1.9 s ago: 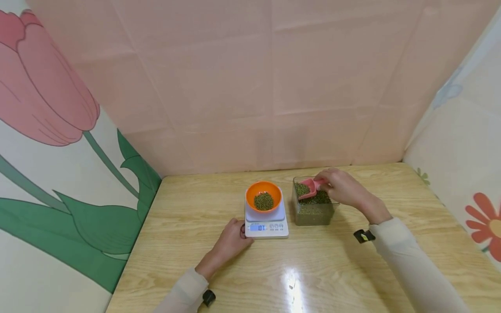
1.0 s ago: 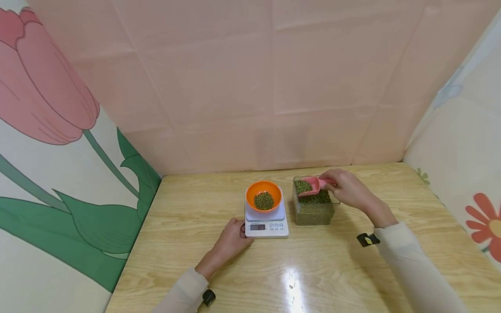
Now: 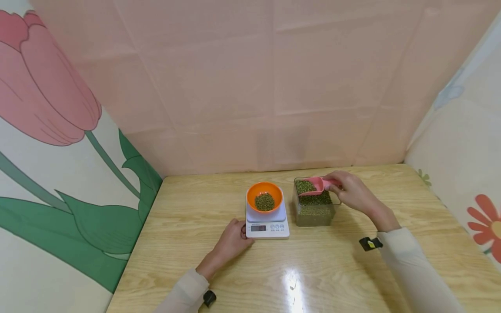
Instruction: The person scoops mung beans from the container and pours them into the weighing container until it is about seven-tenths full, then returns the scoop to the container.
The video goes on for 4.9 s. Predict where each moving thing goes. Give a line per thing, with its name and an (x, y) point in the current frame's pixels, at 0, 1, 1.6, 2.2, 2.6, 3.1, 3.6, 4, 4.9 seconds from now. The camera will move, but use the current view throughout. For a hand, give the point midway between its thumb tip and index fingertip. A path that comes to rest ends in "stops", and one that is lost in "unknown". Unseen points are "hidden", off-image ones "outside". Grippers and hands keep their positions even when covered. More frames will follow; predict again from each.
pink plastic scoop: (312, 186) (317, 183) (319, 182) (316, 181) (311, 179) (303, 179) (295, 180) (290, 182) (285, 184)
right hand: (335, 184) (340, 181) (341, 180) (338, 179) (333, 178) (324, 179) (316, 180) (311, 181) (306, 181)

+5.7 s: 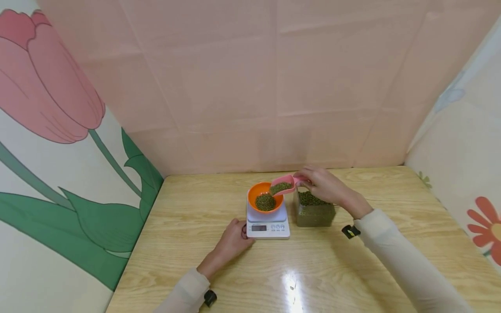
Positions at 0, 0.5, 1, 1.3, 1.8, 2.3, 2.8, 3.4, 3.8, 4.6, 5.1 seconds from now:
pink plastic scoop: (285, 185) (282, 187) (281, 188) (281, 187) (281, 187) (283, 186) (288, 184) (296, 182) (303, 181) (314, 180) (320, 180)
right hand: (306, 181) (303, 183) (301, 184) (300, 184) (300, 183) (302, 182) (308, 180) (316, 179) (323, 177) (336, 176) (341, 176)

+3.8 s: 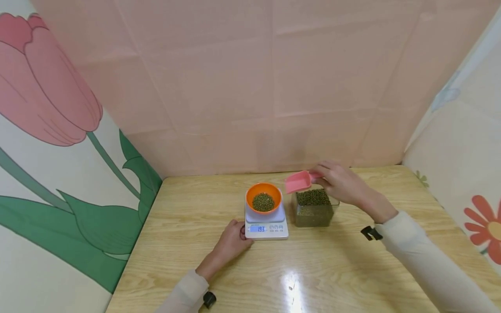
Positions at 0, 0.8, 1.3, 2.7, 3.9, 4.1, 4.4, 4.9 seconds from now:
pink plastic scoop: (300, 181) (311, 180) (317, 180) (322, 191) (317, 194) (317, 194) (315, 195) (313, 196)
right hand: (320, 177) (333, 176) (338, 176) (340, 184) (336, 191) (335, 192) stops

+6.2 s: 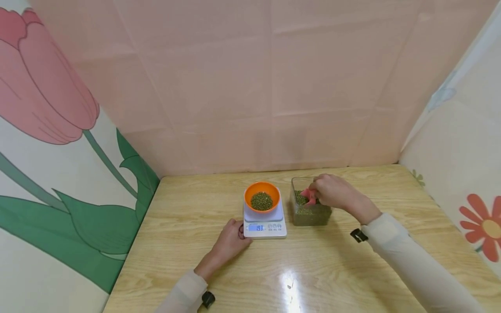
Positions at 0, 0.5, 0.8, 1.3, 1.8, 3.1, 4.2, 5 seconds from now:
pink plastic scoop: (309, 196) (309, 196) (309, 196) (308, 195) (307, 194) (309, 190) (313, 185) (316, 184)
right hand: (324, 194) (324, 193) (324, 193) (324, 191) (324, 188) (330, 186) (336, 182) (338, 181)

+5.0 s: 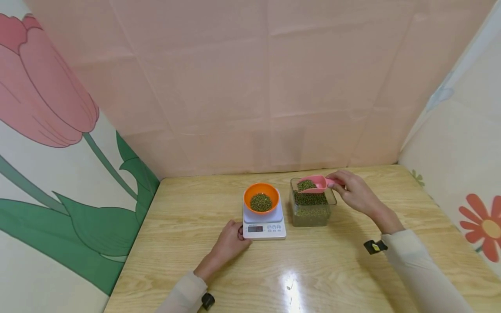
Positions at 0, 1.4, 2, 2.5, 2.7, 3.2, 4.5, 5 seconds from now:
pink plastic scoop: (315, 184) (296, 179) (290, 181) (286, 183) (284, 183) (281, 186) stops
right hand: (337, 182) (317, 177) (311, 179) (307, 180) (305, 182) (302, 182) stops

